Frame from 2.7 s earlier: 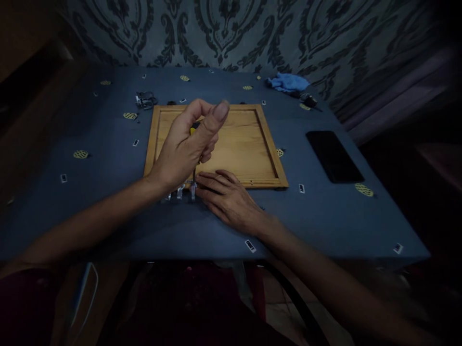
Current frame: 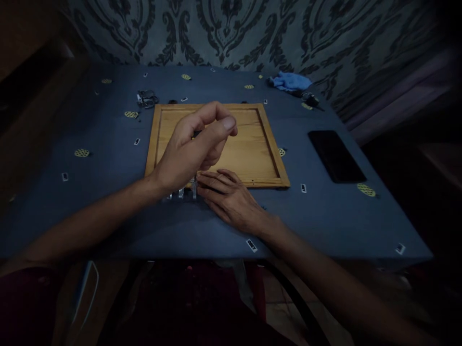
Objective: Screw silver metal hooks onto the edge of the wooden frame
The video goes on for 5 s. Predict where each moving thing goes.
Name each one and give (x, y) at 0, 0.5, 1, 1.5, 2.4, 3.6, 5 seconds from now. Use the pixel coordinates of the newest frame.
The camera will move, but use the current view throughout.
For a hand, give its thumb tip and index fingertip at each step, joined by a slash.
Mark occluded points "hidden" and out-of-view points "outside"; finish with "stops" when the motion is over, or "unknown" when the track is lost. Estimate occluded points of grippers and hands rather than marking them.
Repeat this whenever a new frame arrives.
left hand: (239, 117)/(231, 135) (222, 100)/(219, 121) (221, 101)/(217, 126) (228, 117)/(222, 131) (240, 123)/(234, 127) (220, 106)/(217, 126) (232, 114)/(226, 132)

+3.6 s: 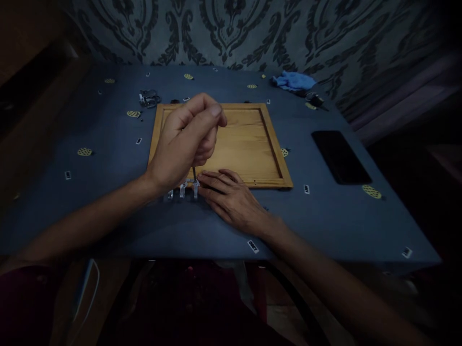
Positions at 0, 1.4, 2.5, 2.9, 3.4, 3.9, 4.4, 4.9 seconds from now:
left hand: (222, 105)/(220, 125) (235, 113)/(228, 132) (228, 131)/(233, 137) (236, 88)/(207, 141) (236, 91)/(208, 142) (230, 90)/(209, 143) (228, 102)/(217, 134) (242, 86)/(209, 142)

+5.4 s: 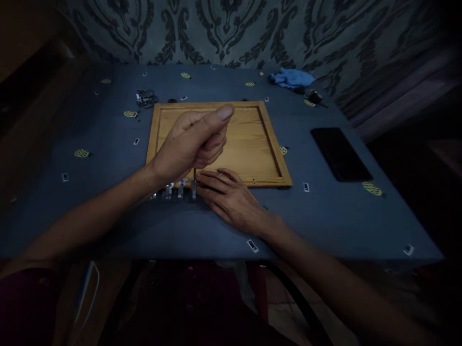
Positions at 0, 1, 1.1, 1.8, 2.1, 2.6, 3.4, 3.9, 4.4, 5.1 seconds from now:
yellow and black screwdriver: (195, 164) (191, 160) (192, 160) (193, 162) (193, 162) (193, 164) (188, 155) (189, 160) (191, 162) (192, 171)
left hand: (236, 102)/(205, 145) (205, 85)/(198, 129) (207, 86)/(200, 132) (223, 99)/(206, 142) (220, 108)/(210, 138) (222, 131)/(232, 126) (208, 117)/(214, 113) (210, 117)/(213, 118) (218, 125)/(219, 125) (221, 137)/(224, 146)

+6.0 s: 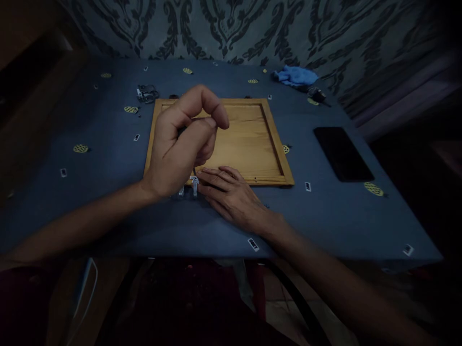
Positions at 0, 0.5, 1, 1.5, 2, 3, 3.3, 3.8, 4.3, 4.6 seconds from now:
yellow and black screwdriver: (193, 164) (195, 165) (195, 166) (194, 160) (196, 164) (192, 162) (193, 152) (197, 155) stops
left hand: (220, 116)/(223, 126) (223, 124)/(225, 132) (226, 135)/(233, 138) (231, 95)/(220, 121) (246, 129)/(241, 143) (232, 123)/(225, 134) (226, 118)/(222, 132) (228, 104)/(219, 131) (229, 118)/(225, 138) (230, 124)/(230, 138)

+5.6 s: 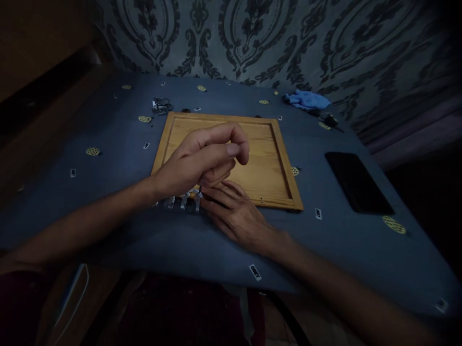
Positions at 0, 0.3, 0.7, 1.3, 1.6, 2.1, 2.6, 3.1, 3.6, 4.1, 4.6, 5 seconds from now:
yellow and black screwdriver: (201, 178) (192, 166) (197, 170) (198, 173) (199, 177) (200, 180) (202, 182) (201, 179) (200, 185) (200, 183) (197, 173) (199, 175)
left hand: (245, 149)/(241, 162) (220, 104)/(221, 128) (219, 109)/(219, 141) (221, 111)/(220, 145) (223, 120)/(224, 152) (229, 127)/(228, 159) (242, 137)/(237, 164) (234, 134)/(230, 154) (241, 150)/(239, 174) (238, 145)/(235, 165) (219, 114)/(218, 144) (217, 115)/(220, 147)

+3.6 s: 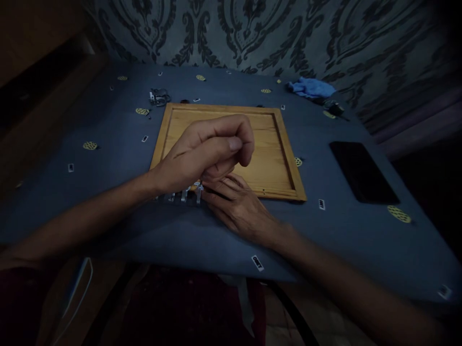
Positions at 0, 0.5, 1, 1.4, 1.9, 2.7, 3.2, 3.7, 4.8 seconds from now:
yellow and black screwdriver: (201, 174) (201, 171) (197, 163) (199, 164) (201, 169) (199, 161) (199, 161) (204, 173) (205, 175)
left hand: (244, 135)/(243, 161) (241, 129)/(238, 151) (220, 96)/(219, 129) (217, 98)/(222, 133) (228, 108)/(227, 143) (220, 110)/(222, 126) (217, 109)/(220, 124) (235, 124)/(238, 147) (237, 145)/(246, 155)

